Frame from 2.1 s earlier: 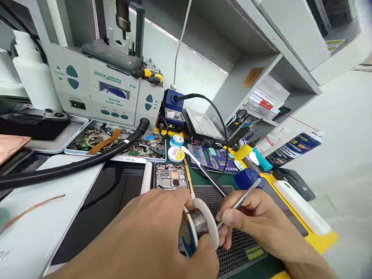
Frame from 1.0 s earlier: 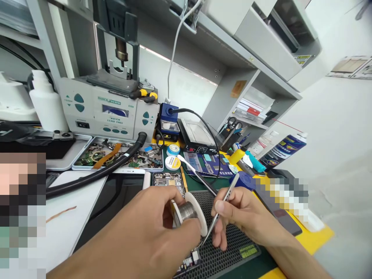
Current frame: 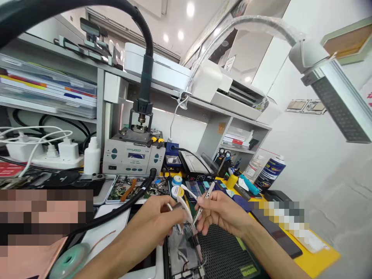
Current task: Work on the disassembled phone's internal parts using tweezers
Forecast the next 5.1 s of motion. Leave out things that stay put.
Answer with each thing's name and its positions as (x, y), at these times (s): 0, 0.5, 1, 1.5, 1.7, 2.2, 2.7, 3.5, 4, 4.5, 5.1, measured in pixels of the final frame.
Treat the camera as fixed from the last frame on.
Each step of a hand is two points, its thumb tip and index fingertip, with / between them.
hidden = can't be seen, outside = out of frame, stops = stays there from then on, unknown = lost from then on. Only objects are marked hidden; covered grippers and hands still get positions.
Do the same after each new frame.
white spool of solder wire: (180, 209) (180, 209) (172, 205) (178, 210) (179, 210) (187, 226) (187, 226) (172, 214) (150, 214) (144, 203) (142, 201)
metal tweezers: (203, 204) (204, 212) (204, 212) (202, 213) (202, 213) (204, 208) (206, 209) (211, 206) (213, 206) stops
left hand: (188, 211)/(178, 221) (188, 209)/(178, 223) (182, 200)/(171, 214) (188, 210)/(177, 223) (187, 211)/(177, 225) (200, 229)/(191, 239) (196, 232)/(194, 244) (180, 218)/(173, 227) (160, 212)/(149, 226) (148, 203)/(133, 219) (148, 197)/(134, 202)
right hand: (194, 203)/(187, 203) (196, 207)/(190, 213) (196, 205)/(191, 212) (195, 205)/(191, 213) (195, 204)/(192, 215) (193, 204)/(198, 221) (195, 216)/(200, 227) (201, 203)/(206, 218) (203, 206)/(206, 213) (203, 204)/(207, 213) (205, 202)/(207, 216)

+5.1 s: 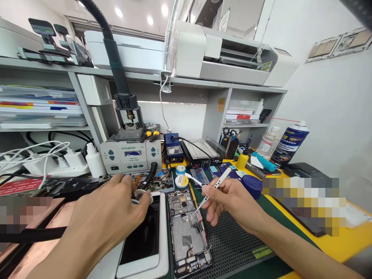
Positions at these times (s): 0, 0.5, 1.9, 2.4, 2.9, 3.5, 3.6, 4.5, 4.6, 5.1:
metal tweezers: (212, 191) (221, 185) (212, 228) (208, 223) (206, 222) (206, 222) (205, 222) (216, 231) stops
left hand: (145, 191)/(133, 197) (199, 208)/(194, 216) (203, 232)/(195, 241) (200, 230)/(192, 238) (198, 227)/(191, 235) (199, 225)/(190, 233) (198, 224)/(190, 233) (198, 226)/(194, 239) (198, 225)/(195, 240) (199, 228)/(200, 231)
right hand: (199, 190)/(206, 203) (209, 176)/(209, 197) (199, 244)/(205, 244) (197, 236)/(205, 238) (198, 235)/(203, 238) (198, 235)/(203, 237) (197, 234)/(202, 236) (204, 228)/(209, 240) (207, 229)/(207, 239) (209, 231)/(208, 240)

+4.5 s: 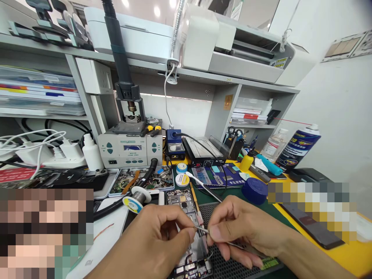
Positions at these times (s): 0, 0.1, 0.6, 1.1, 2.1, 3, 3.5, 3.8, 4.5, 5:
metal tweezers: (221, 239) (222, 239) (221, 241) (224, 245) (206, 228) (209, 229) (223, 241) (221, 240) (225, 256) (211, 232)
left hand: (200, 233)/(195, 246) (201, 232)/(196, 248) (202, 235)/(201, 237) (200, 236)/(204, 245) (198, 225)/(196, 233) (199, 230)/(195, 241) (200, 236)/(201, 250) (199, 239)/(201, 248) (201, 252)/(211, 265) (197, 238)/(197, 236)
right hand: (207, 236)/(212, 248) (210, 237)/(210, 248) (214, 239)/(211, 249) (214, 244)/(211, 253) (203, 235)/(196, 233) (207, 243)/(209, 245) (219, 239)/(217, 256) (221, 241)/(218, 257) (215, 255)/(215, 269) (206, 233)/(213, 252)

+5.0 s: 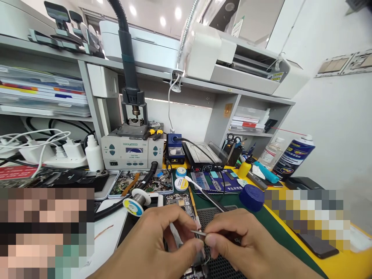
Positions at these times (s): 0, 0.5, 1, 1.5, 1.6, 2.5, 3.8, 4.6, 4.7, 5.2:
metal tweezers: (209, 236) (210, 235) (213, 251) (218, 253) (218, 253) (211, 229) (221, 245) (211, 243) (210, 240) (211, 236)
left hand: (196, 241)/(196, 239) (198, 236)/(192, 244) (197, 247)/(195, 262) (197, 261)/(205, 253) (203, 267)/(209, 247) (203, 227)/(195, 232) (199, 245)/(207, 235) (196, 239)/(200, 255) (197, 236)/(202, 245) (219, 232)/(210, 226)
right hand: (204, 237)/(210, 256) (204, 235)/(211, 255) (215, 252)/(217, 278) (217, 250)/outside (217, 250)/outside (204, 233)/(221, 259) (222, 244)/(220, 273) (199, 252)/(209, 275) (202, 243)/(213, 276) (205, 238)/(210, 265)

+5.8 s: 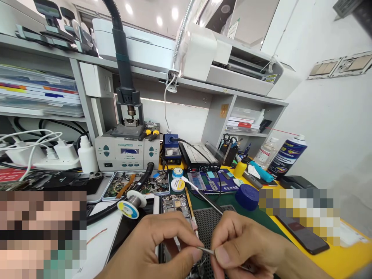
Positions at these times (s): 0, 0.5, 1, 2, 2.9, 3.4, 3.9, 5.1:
metal tweezers: (213, 253) (218, 260) (207, 238) (207, 243) (216, 254) (214, 251) (205, 240) (203, 232)
left hand: (196, 248)/(203, 260) (202, 263)/(208, 260) (222, 238)/(209, 225) (202, 242)/(210, 256) unknown
right hand: (216, 259)/outside (220, 256)/outside (200, 240)/(212, 270) (209, 248)/outside (215, 245)/(219, 276) (209, 244)/(212, 278) (204, 238)/(202, 267) (204, 232)/(198, 255)

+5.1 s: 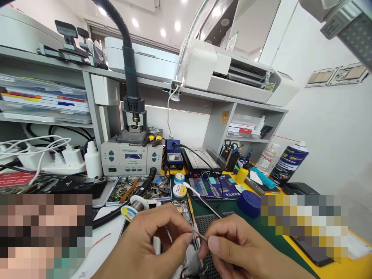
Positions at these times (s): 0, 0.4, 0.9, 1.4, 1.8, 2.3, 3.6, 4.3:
metal tweezers: (205, 238) (205, 240) (203, 239) (201, 240) (201, 242) (201, 247) (201, 250) (203, 254)
left hand: (188, 234)/(190, 243) (185, 230)/(195, 240) (184, 229)/(195, 239) (184, 234)/(195, 241) (185, 232)/(194, 241) (187, 239)/(194, 258) (184, 248)/(193, 261) (187, 250)/(197, 265)
right hand: (206, 238)/(200, 262) (206, 238)/(201, 267) (205, 234)/(202, 262) (199, 241)/(202, 264) (198, 247)/(202, 268) (200, 246)/(201, 276) (199, 251)/(208, 276) (202, 256)/outside

